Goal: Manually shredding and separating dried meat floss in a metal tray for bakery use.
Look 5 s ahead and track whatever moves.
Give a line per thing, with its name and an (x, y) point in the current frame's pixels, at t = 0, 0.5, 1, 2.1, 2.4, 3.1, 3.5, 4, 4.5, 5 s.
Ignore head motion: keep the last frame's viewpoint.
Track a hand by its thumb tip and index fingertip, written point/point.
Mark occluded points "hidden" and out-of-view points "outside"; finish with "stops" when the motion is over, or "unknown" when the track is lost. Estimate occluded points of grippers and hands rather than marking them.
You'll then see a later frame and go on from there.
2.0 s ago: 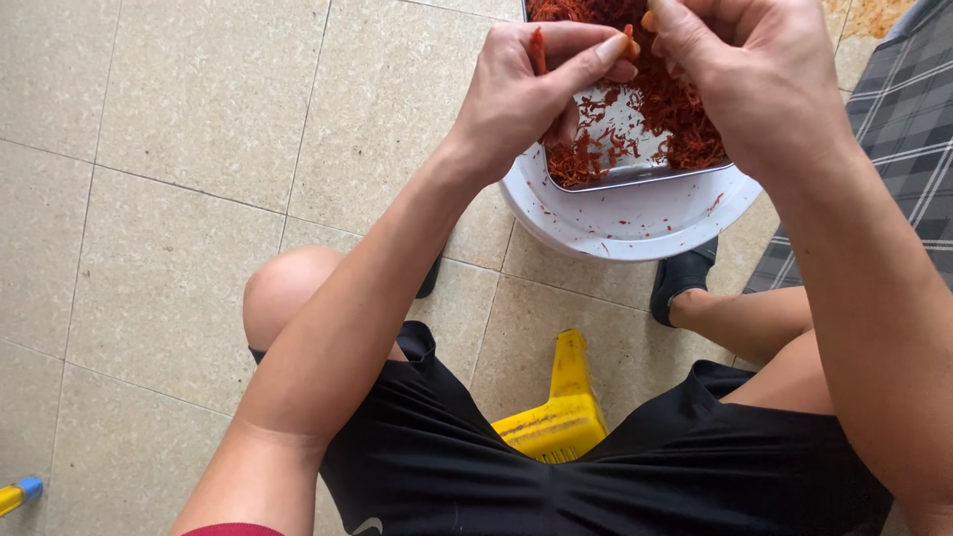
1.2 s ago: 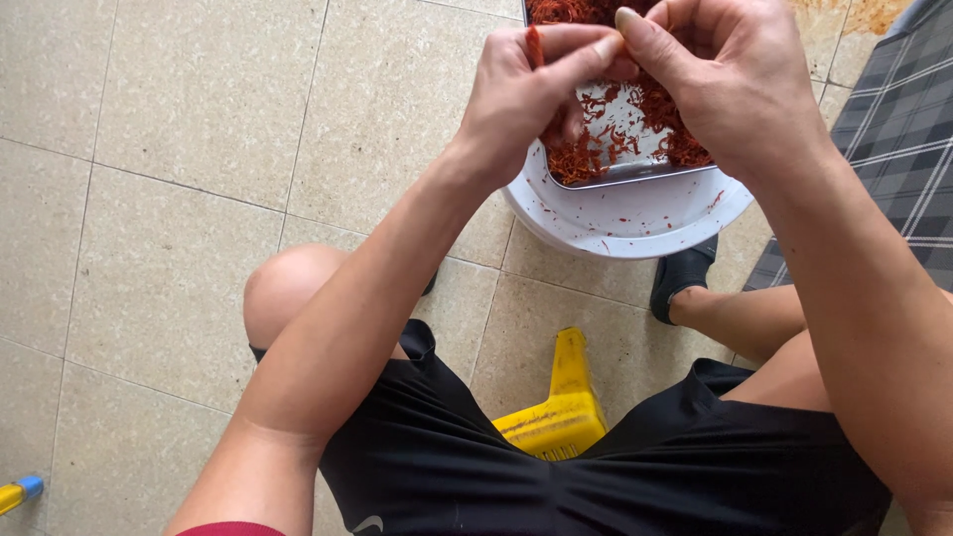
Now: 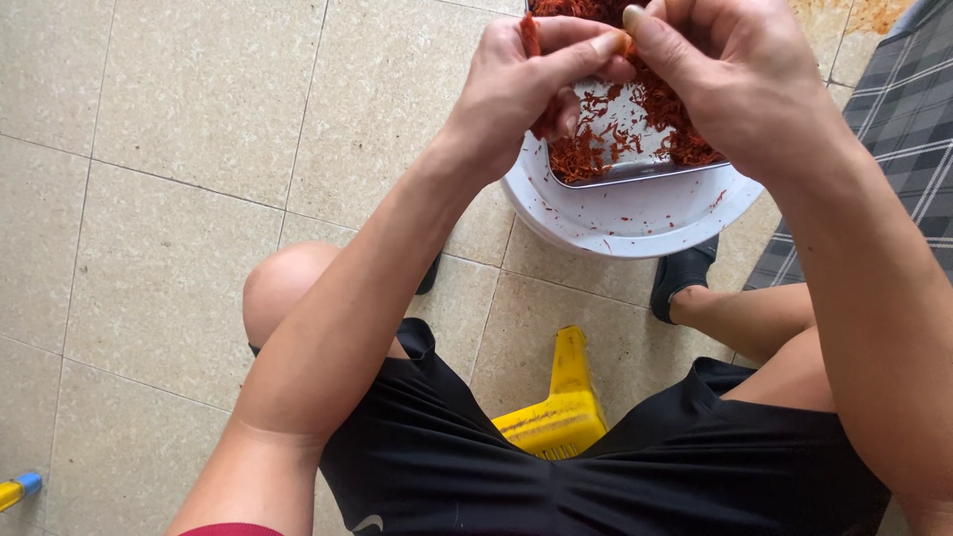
long strip of red dried meat: (530, 39) (544, 47) (538, 44) (528, 45) (566, 77) (558, 65) (560, 67) (544, 51) (546, 56) (563, 89)
small piece of orange-red dried meat: (625, 45) (640, 52) (637, 45) (607, 56) hidden hidden hidden hidden hidden hidden
small piece of orange-red dried meat: hidden hidden hidden hidden hidden (614, 73) (614, 64) (618, 54) (659, 26) hidden
left hand: (607, 39)/(627, 33) (619, 57)/(625, 53) (614, 56)/(630, 49) (593, 42)/(605, 42) (586, 107)/(572, 111) (605, 82)/(613, 81) (606, 68)/(614, 64) (602, 57)/(618, 49) (591, 67)/(601, 72) (576, 103)/(562, 122)
right hand: (637, 25)/(631, 50) (648, 23)/(644, 42) (651, 15)/(643, 34) (643, 56)/(651, 55) (625, 153)/(643, 141) (635, 87)/(633, 69) (629, 79)/(631, 66) (629, 37)/(631, 39) (685, 14)/(673, 10) (598, 156)/(587, 134)

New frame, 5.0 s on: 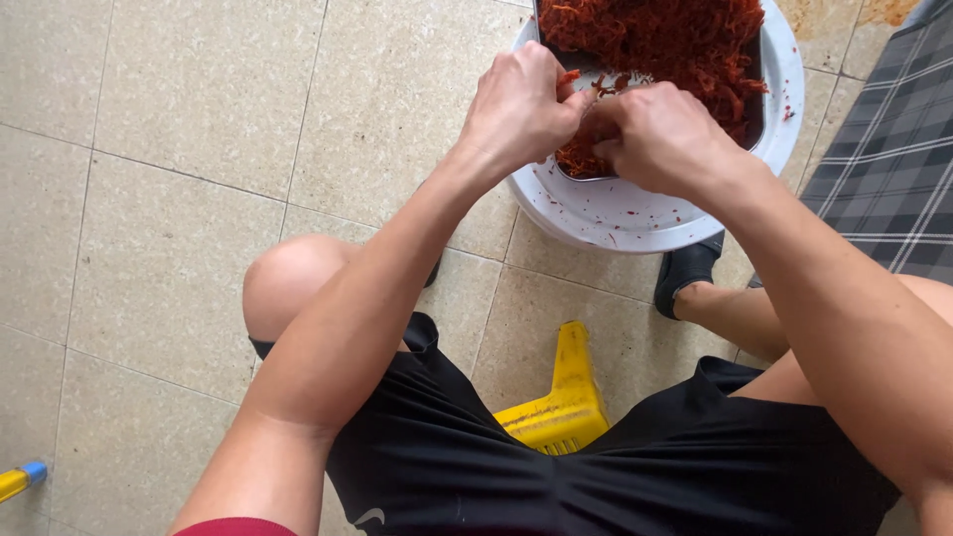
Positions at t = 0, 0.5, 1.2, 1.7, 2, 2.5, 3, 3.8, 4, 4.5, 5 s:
long strip of red dried meat: (567, 80) (561, 73) (538, 42) (534, 40) (532, 38) (531, 37) (541, 43) (549, 41) (592, 58) (571, 70) (560, 76)
small piece of orange-red dried meat: hidden (624, 88) (632, 50) (634, 41) (635, 36) (629, 31) (636, 50) (642, 39) (679, 51) (652, 59) (650, 85)
left hand: (580, 95)/(566, 115) (605, 106)/(617, 91) (608, 60)/(621, 54) (607, 51)/(627, 43) (609, 48)/(627, 39) (607, 48)/(626, 37) (615, 57)/(632, 50) (626, 48)/(635, 46) (669, 61)/(674, 62) (636, 74)/(649, 70) (631, 95)/(649, 94)
right hand: (602, 149)/(591, 127) (636, 79)/(637, 70) (646, 51)/(638, 41) (654, 41)/(642, 28) (653, 35)/(638, 26) (651, 31)/(635, 21) (640, 33)/(638, 37) (654, 28)/(664, 34) (689, 40)/(697, 38) (658, 54)/(659, 74) (661, 77)/(662, 100)

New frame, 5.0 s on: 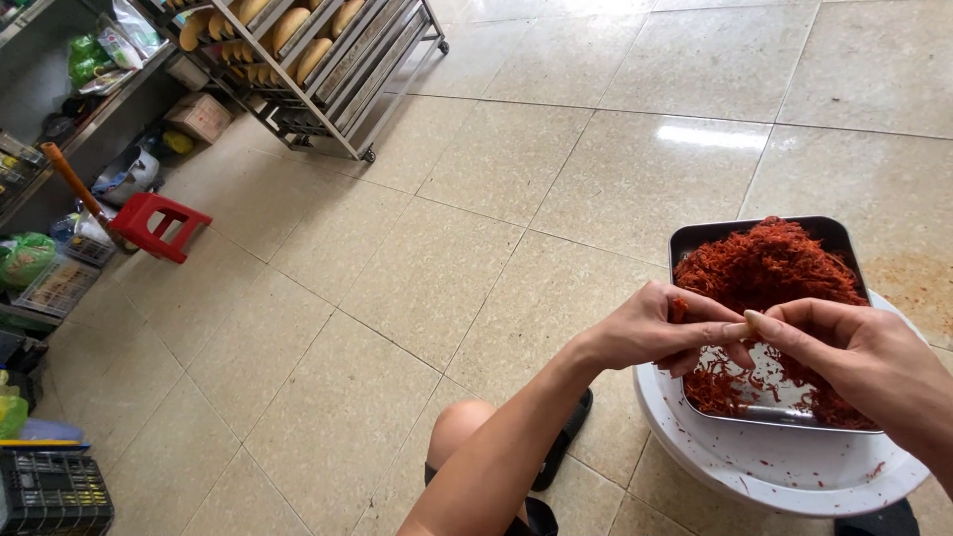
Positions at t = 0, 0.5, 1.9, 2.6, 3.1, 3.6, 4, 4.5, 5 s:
long strip of red dried meat: (677, 308) (670, 301) (672, 286) (686, 309) (680, 302) (680, 308) (671, 300) (671, 293) (678, 296)
left hand: (730, 330)/(747, 332) (722, 320)/(737, 319) (710, 297)/(711, 312) (714, 335)/(723, 326) (728, 332)/(733, 328) (717, 329)/(725, 328) (715, 322)/(728, 322) (718, 319)/(735, 318) (727, 323)/(733, 316)
right hand: (759, 322)/(763, 338) (760, 320)/(761, 321) (738, 379)/(725, 370) (743, 331)/(742, 326) (747, 324)/(748, 326) (744, 323)/(753, 331) (747, 317)/(739, 329) (736, 310)/(740, 316) (742, 311)/(747, 318)

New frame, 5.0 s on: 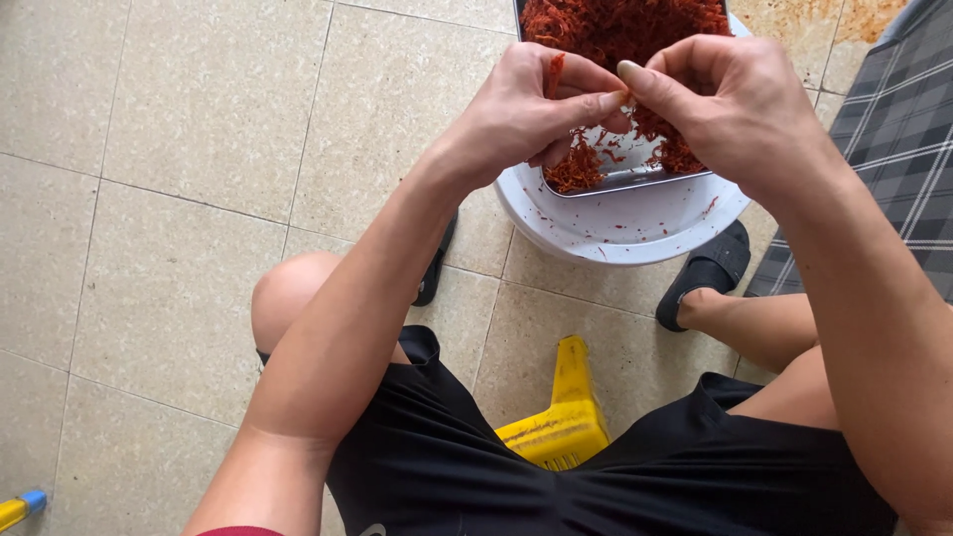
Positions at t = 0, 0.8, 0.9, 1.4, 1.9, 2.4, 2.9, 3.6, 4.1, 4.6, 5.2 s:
long strip of red dried meat: (554, 74) (570, 126) (568, 126) (561, 112) (556, 93) (552, 92) (546, 80) (540, 78) (534, 73) (545, 78) (531, 67)
small piece of orange-red dried meat: hidden hidden hidden (597, 136) (609, 102) (628, 86) (627, 91) (617, 94) (613, 79) (618, 91) (614, 66)
left hand: (615, 101)/(622, 90) (544, 149)/(544, 156) (544, 148)/(544, 157) (570, 134)/(578, 134) (597, 118)/(596, 116) (603, 128)/(592, 122) (607, 100)/(612, 100) (601, 98)/(608, 95) (593, 89)/(604, 84) (606, 96)/(617, 93) (592, 72)/(609, 67)
right hand: (633, 79)/(637, 89) (605, 174)/(587, 158) (607, 174)/(592, 161) (616, 139)/(615, 124) (624, 99)/(612, 95) (637, 63)/(628, 81) (634, 61)/(630, 71) (625, 77)/(621, 85) (633, 87)/(621, 69) (626, 78)/(626, 82) (628, 74)/(622, 81)

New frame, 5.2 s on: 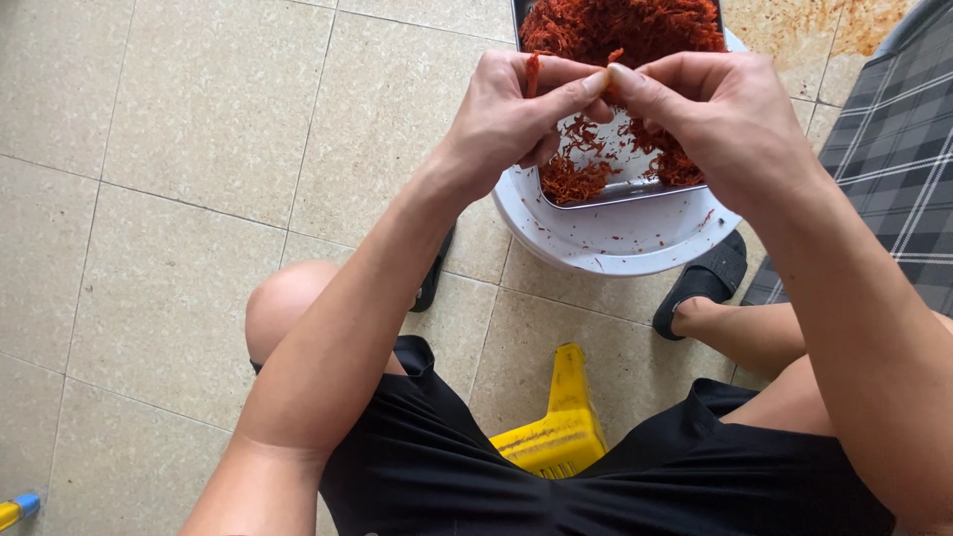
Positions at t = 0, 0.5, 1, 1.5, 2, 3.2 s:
small piece of orange-red dried meat: (614, 76) (615, 73) (614, 82) (622, 83) (617, 87) (627, 92)
left hand: (592, 82)/(608, 77) (603, 96)/(615, 88) (594, 90)/(601, 80) (601, 86)/(612, 81) (596, 93)/(602, 86) (605, 97)/(616, 91)

